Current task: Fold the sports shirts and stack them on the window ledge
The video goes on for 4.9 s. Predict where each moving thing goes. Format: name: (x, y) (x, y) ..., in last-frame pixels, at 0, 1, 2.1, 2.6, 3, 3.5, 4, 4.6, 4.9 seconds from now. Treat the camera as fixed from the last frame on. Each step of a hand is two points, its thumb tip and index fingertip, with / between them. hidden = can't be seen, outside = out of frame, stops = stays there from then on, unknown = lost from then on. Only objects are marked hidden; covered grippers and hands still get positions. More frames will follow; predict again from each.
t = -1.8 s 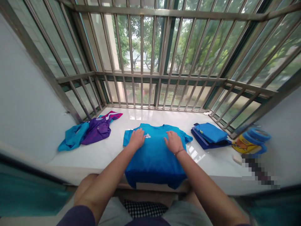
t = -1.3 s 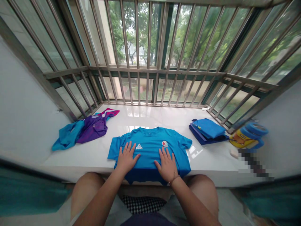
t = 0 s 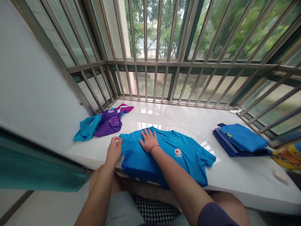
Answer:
left hand: (123, 140)/(123, 140) (122, 159)/(124, 157) (142, 134)/(144, 131) (136, 128)/(138, 127) (145, 142)/(144, 134) (159, 140)/(159, 134) (187, 144)/(188, 138) stops
right hand: (139, 140)/(141, 131) (144, 140)/(142, 133) (146, 137)/(144, 132) (145, 139)/(143, 134) (146, 138)/(143, 136) (203, 154)/(208, 152) unknown

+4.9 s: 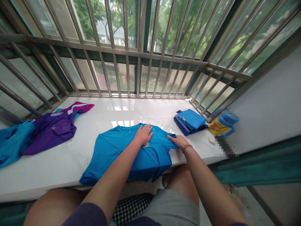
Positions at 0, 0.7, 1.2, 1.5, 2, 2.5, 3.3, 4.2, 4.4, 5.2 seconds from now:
bright blue sports T-shirt with logos: (133, 152) (132, 152) (134, 151) (134, 154) (133, 153) (129, 151) (128, 148) (129, 147) (125, 146) (125, 148)
left hand: (153, 133)/(153, 127) (153, 133)/(153, 127) (152, 132)/(153, 128) (122, 143)/(122, 135) (113, 143)/(108, 135) (111, 136)/(107, 128) unknown
right hand: (168, 135)/(171, 140) (171, 156)/(172, 160) (164, 160)/(165, 160) (154, 155)/(153, 147) (143, 157)/(143, 146) (140, 144)/(141, 136) (137, 124)/(138, 119) (165, 129)/(167, 129) (164, 125)/(166, 125) (159, 143)/(158, 139)

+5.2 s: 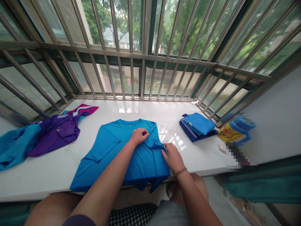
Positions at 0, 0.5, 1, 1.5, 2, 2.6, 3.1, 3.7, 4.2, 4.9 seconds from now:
left hand: (149, 134)/(147, 135) (146, 125)/(144, 130) (156, 126)/(152, 127) (152, 123)/(150, 119) (156, 143)/(156, 136) (158, 146)/(157, 136) unknown
right hand: (163, 149)/(162, 145) (163, 146)/(162, 145) (163, 149)/(161, 148) (165, 146)/(164, 146) (166, 149)/(164, 147) (166, 179)/(168, 183) (177, 182)/(175, 186) (166, 173)/(165, 168) (152, 155)/(152, 144) (144, 135)/(144, 134)

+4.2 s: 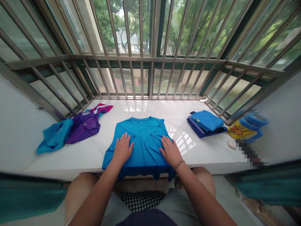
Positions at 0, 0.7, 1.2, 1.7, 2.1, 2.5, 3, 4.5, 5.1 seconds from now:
bright blue sports T-shirt with logos: (142, 146) (139, 147) (140, 146) (141, 146) (141, 146) (140, 144) (140, 155) (140, 149) (141, 146)
left hand: (133, 143)/(131, 136) (123, 131)/(124, 129) (120, 124)/(117, 124) (122, 121)/(117, 124) (125, 121)/(123, 119) (123, 119)/(122, 119) unknown
right hand: (161, 148)/(161, 139) (154, 130)/(153, 130) (158, 121)/(160, 122) (164, 122)/(164, 122) (160, 120)/(162, 122) (163, 118)/(162, 118) (174, 158)/(170, 157) (164, 127)/(163, 126) (175, 167)/(178, 177)

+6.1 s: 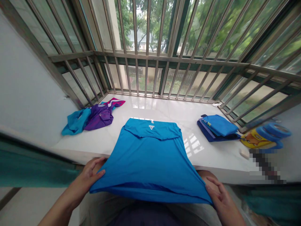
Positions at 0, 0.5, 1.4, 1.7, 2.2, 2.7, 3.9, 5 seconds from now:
bright blue sports T-shirt with logos: (150, 160) (152, 128) (154, 118) (155, 131) (152, 145) (153, 145) (154, 153) (171, 144)
left hand: (107, 168)/(106, 158) (122, 111)/(123, 109) (132, 112)/(130, 111) (124, 140)/(127, 138) (130, 143)/(130, 134) (125, 139)/(123, 138) (116, 158)/(114, 157) (121, 137)/(120, 138)
right hand: (207, 183)/(205, 178) (184, 117)/(185, 115) (175, 116)/(175, 116) (184, 141)/(179, 138) (177, 145)/(173, 139) (185, 148)/(183, 147) (198, 162)/(195, 161) (198, 134)/(202, 133)

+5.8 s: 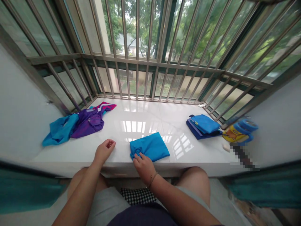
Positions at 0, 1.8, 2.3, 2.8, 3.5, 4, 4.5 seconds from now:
bright blue sports T-shirt with logos: (150, 148) hidden (210, 123) stops
purple and pink sports shirt: (90, 121) (90, 121) (91, 120) (110, 133) (143, 157) (138, 157) (131, 158)
left hand: (115, 143)/(114, 144) (117, 141)/(114, 147) (96, 129)/(93, 129) unknown

